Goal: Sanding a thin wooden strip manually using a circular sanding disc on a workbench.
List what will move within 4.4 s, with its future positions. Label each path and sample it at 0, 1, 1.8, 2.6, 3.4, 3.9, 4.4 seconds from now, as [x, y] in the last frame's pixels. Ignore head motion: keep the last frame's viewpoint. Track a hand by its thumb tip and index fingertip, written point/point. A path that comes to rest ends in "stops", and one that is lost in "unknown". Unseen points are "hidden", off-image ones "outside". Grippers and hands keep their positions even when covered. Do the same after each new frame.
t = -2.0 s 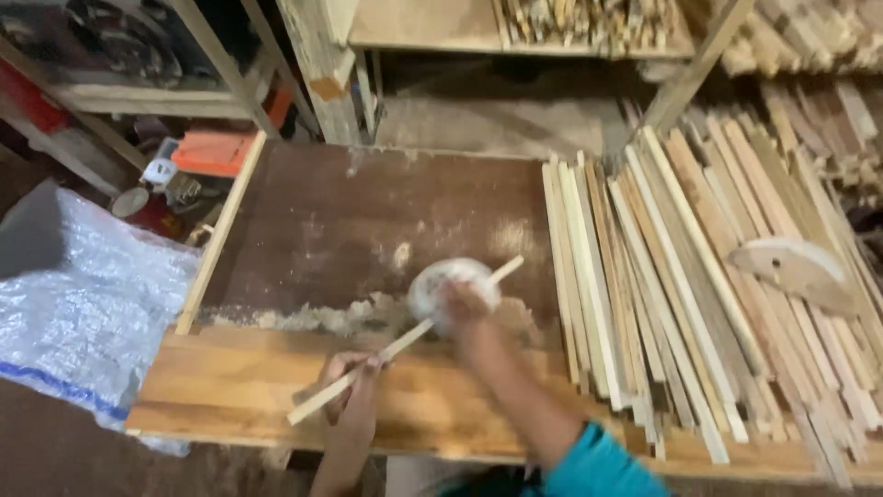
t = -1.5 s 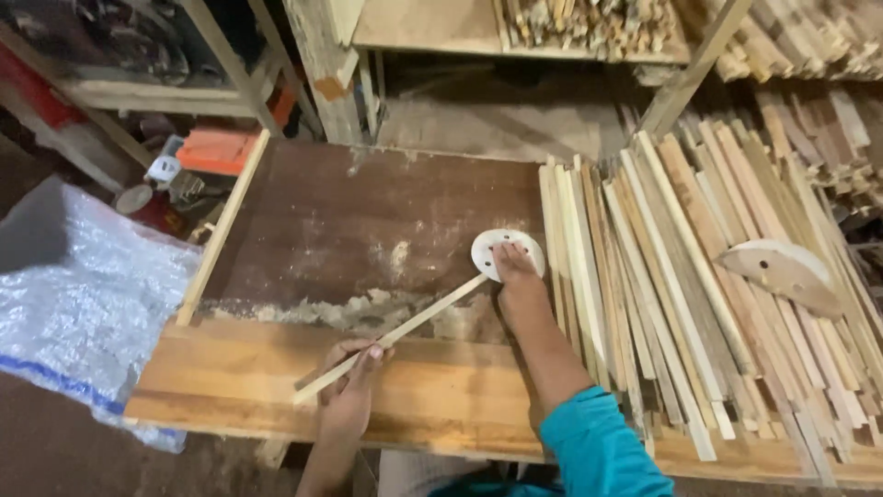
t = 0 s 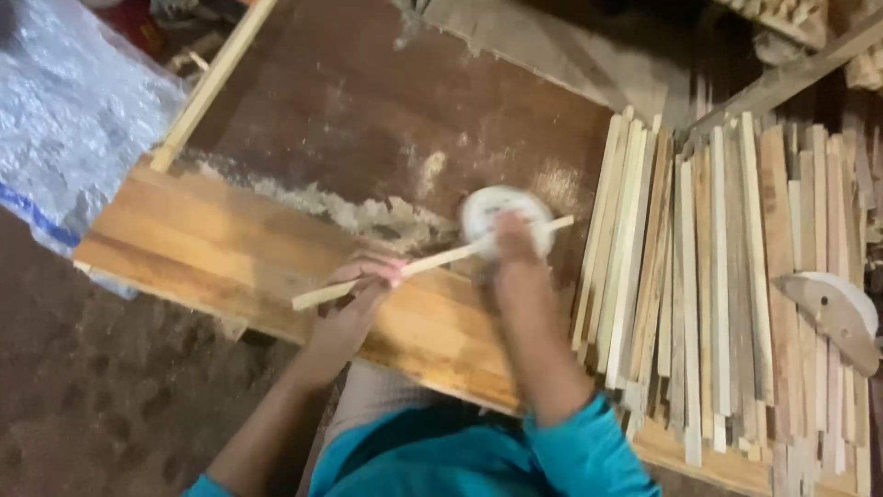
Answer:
white round sanding disc: [506, 225] [523, 225] [529, 230] [512, 247] [554, 250] [469, 262] [517, 264]
thin pale wooden strip: [433, 261] [424, 268] [443, 265] [440, 273] [436, 282] [442, 282] [380, 226]
left hand: [403, 283]/[404, 288] [389, 277]/[400, 273] [394, 281]/[393, 276] [386, 285]/[386, 274] [387, 297]/[387, 294] [389, 303]/[393, 301] [408, 249]/[403, 222]
right hand: [508, 263]/[502, 227] [531, 246]/[531, 217] [531, 263]/[520, 229] [523, 246]/[491, 250] [539, 264]/[524, 242] [492, 263]/[475, 252] [507, 264]/[509, 263]

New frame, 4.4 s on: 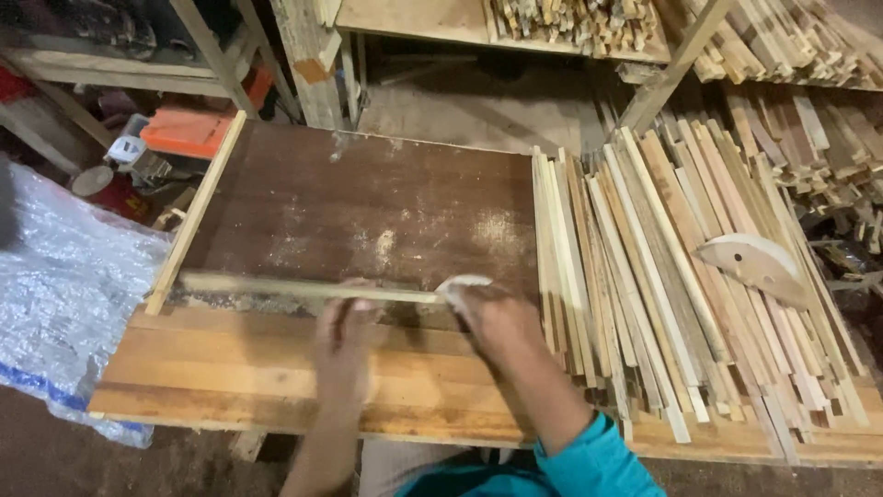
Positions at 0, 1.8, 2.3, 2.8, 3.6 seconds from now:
white round sanding disc: [465, 290] [491, 256] [483, 258] [422, 307] [436, 296]
thin pale wooden strip: [338, 291] [375, 319] [388, 312] [393, 329] [402, 323]
left hand: [364, 303]/[358, 283] [356, 316]/[354, 331] [373, 325]/[360, 326] [372, 340]/[373, 342] [377, 348]/[369, 341]
right hand: [455, 292]/[459, 291] [480, 267]/[472, 275] [467, 261]/[465, 259] [448, 315]/[419, 289] [456, 326]/[415, 291]

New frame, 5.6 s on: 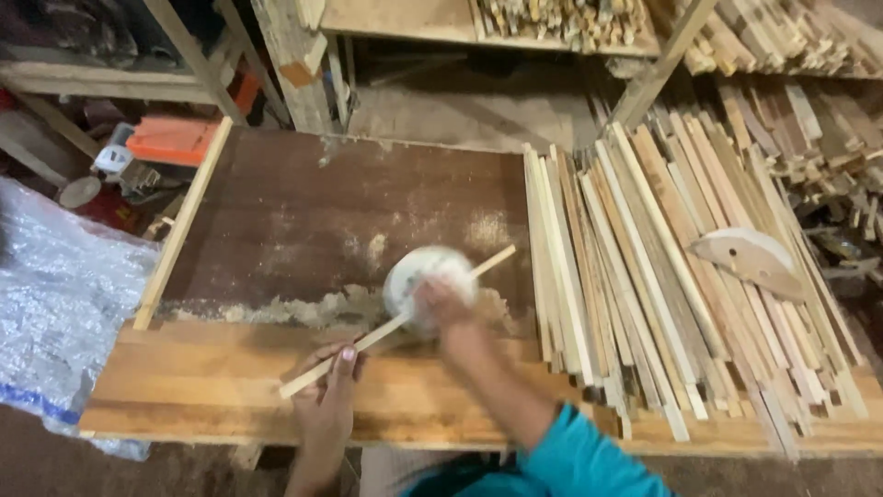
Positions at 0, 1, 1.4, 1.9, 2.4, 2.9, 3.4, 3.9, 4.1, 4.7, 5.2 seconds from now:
white round sanding disc: [430, 286] [494, 236] [410, 303] [418, 299] [483, 249] [477, 265] [416, 299] [417, 288] [485, 245] [420, 308] [447, 250]
thin pale wooden strip: [400, 320] [393, 314] [381, 320] [383, 318] [380, 312] [378, 326] [381, 320] [385, 318] [388, 318] [393, 322] [322, 285]
left hand: [347, 351]/[353, 348] [342, 350]/[341, 335] [336, 351]/[340, 345] [335, 352]/[338, 346] [340, 352]/[341, 349] [344, 344]/[352, 338] [353, 350]/[351, 344] [357, 349]/[355, 349] [356, 356]/[355, 348] [361, 362]/[361, 361] [307, 354]/[299, 342]
right hand: [435, 313]/[435, 293] [497, 267]/[476, 235] [420, 300]/[403, 284] [402, 300]/[410, 273] [474, 261]/[471, 236] [469, 301]/[455, 254] [423, 269]/[417, 314] [417, 298]/[405, 281] [476, 262]/[464, 244] [439, 312]/[415, 288] [444, 240]/[453, 235]

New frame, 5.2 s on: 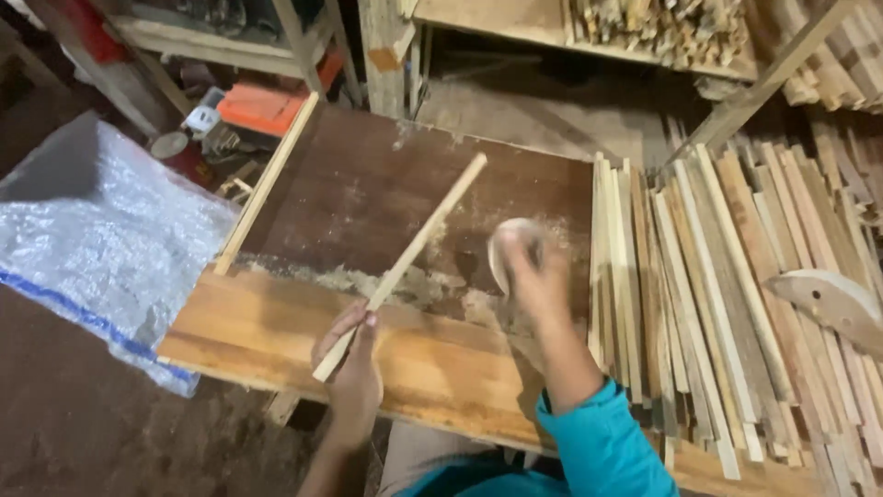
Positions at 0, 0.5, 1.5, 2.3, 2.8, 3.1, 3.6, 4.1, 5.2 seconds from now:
white round sanding disc: [513, 253] [359, 196] [299, 206] [677, 329] [692, 338] [693, 336] [570, 302] [521, 265] [488, 287]
thin pale wooden strip: [402, 265] [343, 205] [282, 179] [283, 188] stops
thin pale wooden strip: [597, 262] [597, 262] [597, 262] [597, 262] [600, 263] [599, 266] [506, 316] [446, 290] [433, 307]
left hand: [374, 328]/[369, 316] [319, 294]/[320, 286] [257, 264]/[238, 244] [612, 332]/[591, 300] [639, 314]/[600, 284] [615, 314]/[601, 310] [495, 348]/[506, 338] [442, 312]/[425, 277] [412, 304]/[412, 301]
right hand: [513, 242]/[520, 239] [345, 190]/[359, 198] [292, 196]/[300, 187] [676, 345]/[696, 346] [697, 353]/[706, 332] [700, 351]/[716, 329] [588, 299]/[579, 279] [516, 291]/[517, 252] [502, 330]/[479, 273]

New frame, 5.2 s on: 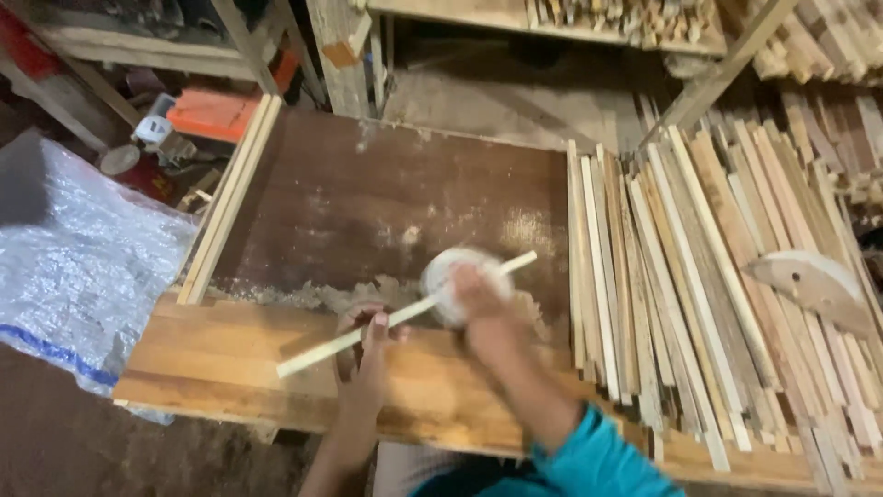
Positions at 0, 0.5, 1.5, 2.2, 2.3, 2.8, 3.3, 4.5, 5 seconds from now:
white round sanding disc: [465, 286] [530, 260] [469, 299] [450, 307] [483, 276] [537, 259] [484, 286] [535, 275] [544, 253]
thin pale wooden strip: [408, 313] [413, 310] [413, 318] [414, 323] [418, 313] [426, 310] [430, 317] [420, 318] [421, 309]
left hand: [383, 316]/[385, 311] [385, 316]/[382, 323] [392, 326]/[385, 326] [399, 322]/[389, 326] [402, 321]/[390, 322] [403, 333]/[394, 326] [415, 328]/[406, 323] [408, 325]/[405, 324] [404, 319]/[399, 317]
right hand: [483, 328]/[455, 272] [528, 283]/[513, 255] [465, 297]/[461, 280] [491, 284]/[488, 258] [501, 272]/[497, 248] [531, 254]/[533, 247] [493, 311]/[477, 268] [490, 305]/[481, 273] [543, 278]/[558, 228]

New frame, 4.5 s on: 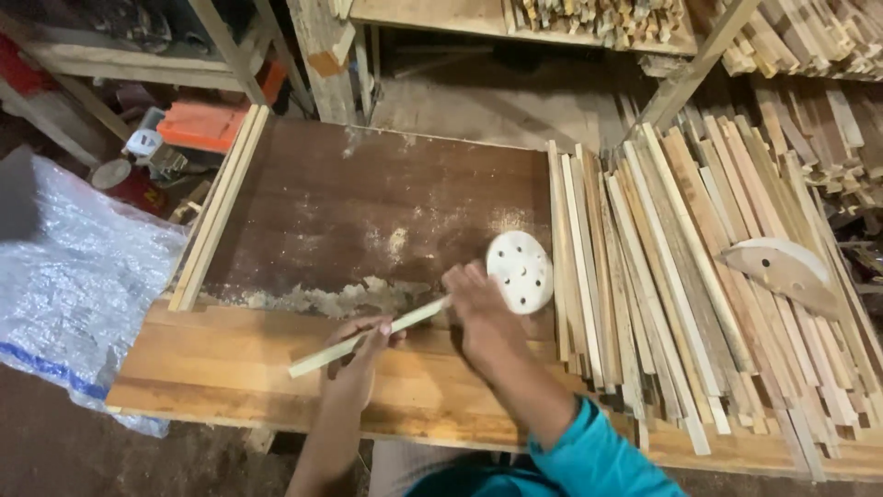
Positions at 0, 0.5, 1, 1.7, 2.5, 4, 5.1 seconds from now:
white round sanding disc: [519, 272] [527, 251] [457, 291] [493, 272] [452, 285] [462, 275] [504, 257]
thin pale wooden strip: [410, 319] [412, 311] [417, 312] [430, 314] [418, 308] [405, 301] [412, 307]
left hand: [395, 323]/[393, 323] [394, 320]/[389, 318] [402, 325]/[391, 321] [412, 334]/[404, 331] [379, 332]/[383, 321] [372, 333]/[366, 323] [387, 325]/[381, 324]
right hand: [476, 303]/[467, 273] [527, 275]/[538, 226] [479, 304]/[460, 274] [502, 299]/[496, 259] [475, 325]/[462, 259] [478, 310]/[455, 263] [492, 275]/[478, 266]

